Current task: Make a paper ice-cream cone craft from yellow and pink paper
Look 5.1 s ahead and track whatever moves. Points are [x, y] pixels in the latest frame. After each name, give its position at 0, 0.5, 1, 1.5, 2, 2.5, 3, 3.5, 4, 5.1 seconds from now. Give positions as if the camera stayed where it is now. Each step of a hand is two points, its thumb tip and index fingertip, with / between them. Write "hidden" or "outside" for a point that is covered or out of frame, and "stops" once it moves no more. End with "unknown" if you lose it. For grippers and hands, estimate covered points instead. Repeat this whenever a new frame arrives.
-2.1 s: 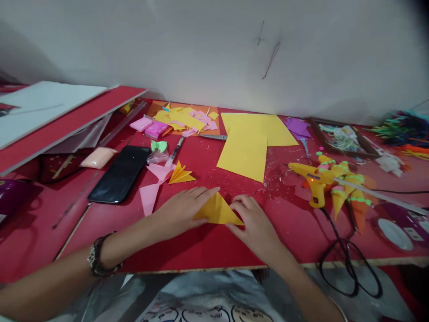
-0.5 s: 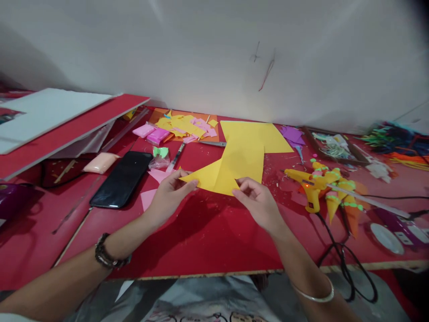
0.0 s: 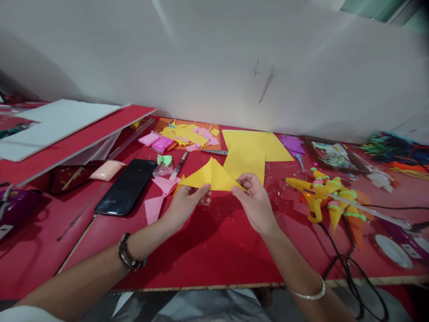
yellow folded paper triangle: [212, 176] [218, 184] [222, 190] [216, 190] [214, 192] [216, 198] [214, 194] [212, 194] [214, 194] [220, 199]
left hand: [212, 185]/[211, 194] [216, 193]/[215, 200] [215, 199]/[216, 198] [219, 202]/[217, 198] [221, 204]/[219, 202] [218, 205]/[218, 201] [217, 197]/[218, 193] [218, 197]/[218, 195] [217, 198]/[210, 209] [215, 200]/[203, 214]
right hand: [232, 187]/[236, 183] [223, 195]/[218, 190] [219, 200]/[215, 194] [222, 198]/[219, 198] [221, 200]/[219, 199] [217, 204]/[213, 200] [225, 195]/[227, 191] [225, 194]/[225, 192] [223, 199]/[223, 204] [221, 199]/[219, 206]

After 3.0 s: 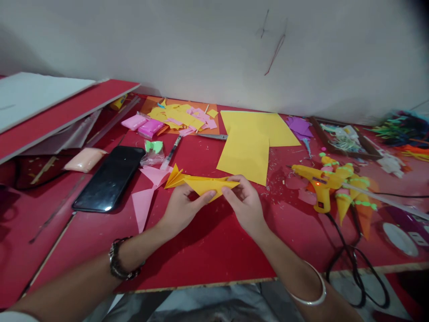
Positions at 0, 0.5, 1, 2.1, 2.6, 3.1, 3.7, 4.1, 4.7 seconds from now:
yellow folded paper triangle: [210, 187] [209, 187] [211, 187] [218, 191] [220, 196] [212, 189] [213, 188] [221, 193] [221, 193]
left hand: [215, 190]/[215, 185] [215, 190]/[216, 187] [214, 191]/[206, 203] [212, 194]/[198, 209] [216, 196]/[205, 207] [205, 184]/[194, 206] [207, 184]/[203, 205] [215, 197]/[212, 214] [217, 198]/[215, 215]
right hand: [223, 188]/[226, 182] [224, 186]/[224, 184] [222, 193]/[221, 198] [219, 193]/[217, 200] [220, 193]/[226, 206] [218, 207]/[212, 186] [219, 198]/[215, 191] [220, 194]/[220, 195] [220, 191]/[218, 201]

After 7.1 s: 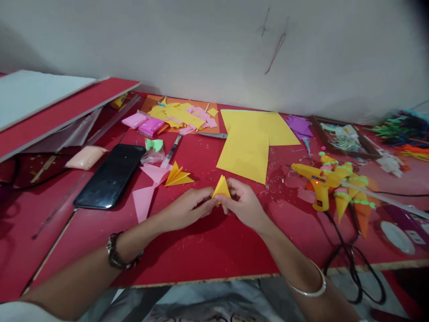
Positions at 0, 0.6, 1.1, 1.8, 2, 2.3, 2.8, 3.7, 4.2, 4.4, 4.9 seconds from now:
yellow folded paper triangle: [222, 189] [222, 199] [225, 200] [219, 183] [217, 184] [217, 184] [216, 185] [216, 185] [218, 180] [218, 181] [221, 183]
left hand: [217, 202]/[217, 209] [216, 207]/[220, 211] [220, 205]/[212, 213] [214, 193]/[209, 202] [215, 194]/[208, 204] [213, 192]/[204, 203] [217, 197]/[212, 204] [215, 198]/[206, 212] [214, 193]/[204, 205] [214, 195]/[205, 206] [222, 199]/[218, 207]
right hand: [217, 196]/[220, 196] [220, 191]/[220, 200] [227, 184]/[226, 199] [221, 190]/[217, 204] [218, 193]/[217, 207] [218, 194]/[220, 203] [224, 190]/[224, 204] [225, 188]/[223, 204] [228, 184]/[222, 198] [226, 184]/[225, 197] [225, 184]/[224, 191]

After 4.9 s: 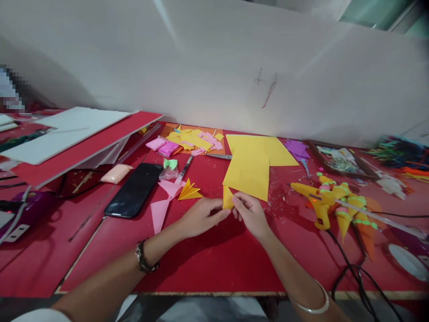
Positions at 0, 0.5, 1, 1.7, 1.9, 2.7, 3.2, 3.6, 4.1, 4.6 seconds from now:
yellow folded paper triangle: [228, 198] [222, 201] [214, 202] [217, 212] [216, 212] [214, 210] [215, 211] [214, 208] [207, 195] [210, 200]
thin wooden stick: [211, 140] [211, 140] [211, 140] [211, 140] [211, 140] [211, 140] [206, 142] [208, 127] [226, 133] [223, 145]
left hand: [228, 211]/[225, 219] [217, 208]/[214, 211] [212, 204]/[208, 212] [212, 218]/[209, 222] [210, 217]/[207, 220] [208, 214]/[205, 217] [208, 215]/[205, 217] [209, 211]/[206, 216] [206, 200]/[204, 205] [208, 203]/[206, 208]
right hand: [231, 198]/[230, 205] [227, 204]/[229, 205] [223, 201]/[222, 214] [215, 169]/[212, 172] [213, 157]/[208, 159] [207, 152]/[206, 153] [207, 149]/[205, 149] [211, 126]/[208, 126] [241, 127]/[238, 125] [235, 140]/[235, 140]

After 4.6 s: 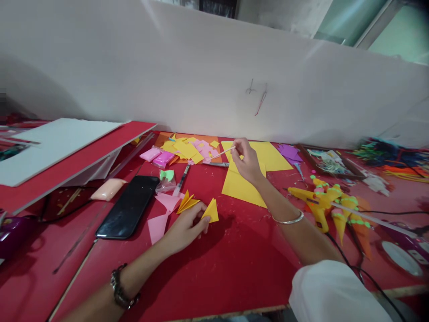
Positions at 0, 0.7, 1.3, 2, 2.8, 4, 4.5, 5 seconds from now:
yellow folded paper triangle: [211, 212] [213, 212] [214, 217] [215, 218] [200, 197] [195, 202] [196, 209] [201, 207]
yellow fan-folded paper piece: [186, 203] [186, 203] [186, 203] [186, 203] hidden [202, 205] [202, 202] [209, 206]
thin wooden stick: [221, 155] [211, 151] [194, 175] [205, 168] [211, 193] [219, 189] [224, 182] [227, 183]
left hand: [210, 216]/[208, 221] [211, 216]/[208, 223] [213, 221]/[208, 226] [212, 222]/[209, 228] [197, 201]/[194, 209] [200, 216]/[192, 206] [195, 211]/[192, 214] [206, 221]/[200, 207]
right hand: [233, 150]/[233, 149] [219, 148]/[214, 148] [190, 175]/[196, 174] [211, 170]/[213, 172] [237, 195]/[233, 199] [238, 200]/[234, 203] [237, 201]/[231, 199] [240, 200]/[236, 201]

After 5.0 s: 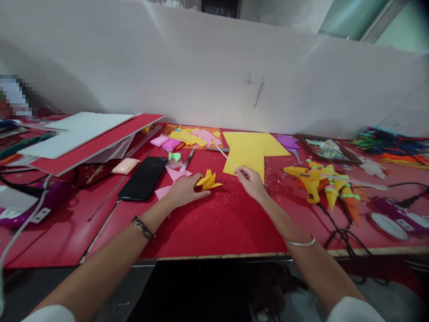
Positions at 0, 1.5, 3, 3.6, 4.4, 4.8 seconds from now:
thin wooden stick: [228, 158] [228, 159] [216, 178] [231, 185] [231, 189] [229, 189]
left hand: [210, 191]/[204, 182] [201, 178]/[202, 180] [200, 176]/[201, 181] [202, 183]/[204, 189] [202, 183]/[207, 190] [202, 182]/[198, 196]
right hand: [239, 173]/[235, 176] [241, 170]/[235, 168] [221, 180]/[216, 179] [211, 188]/[215, 185] [210, 191]/[211, 187] [211, 187]/[204, 185]

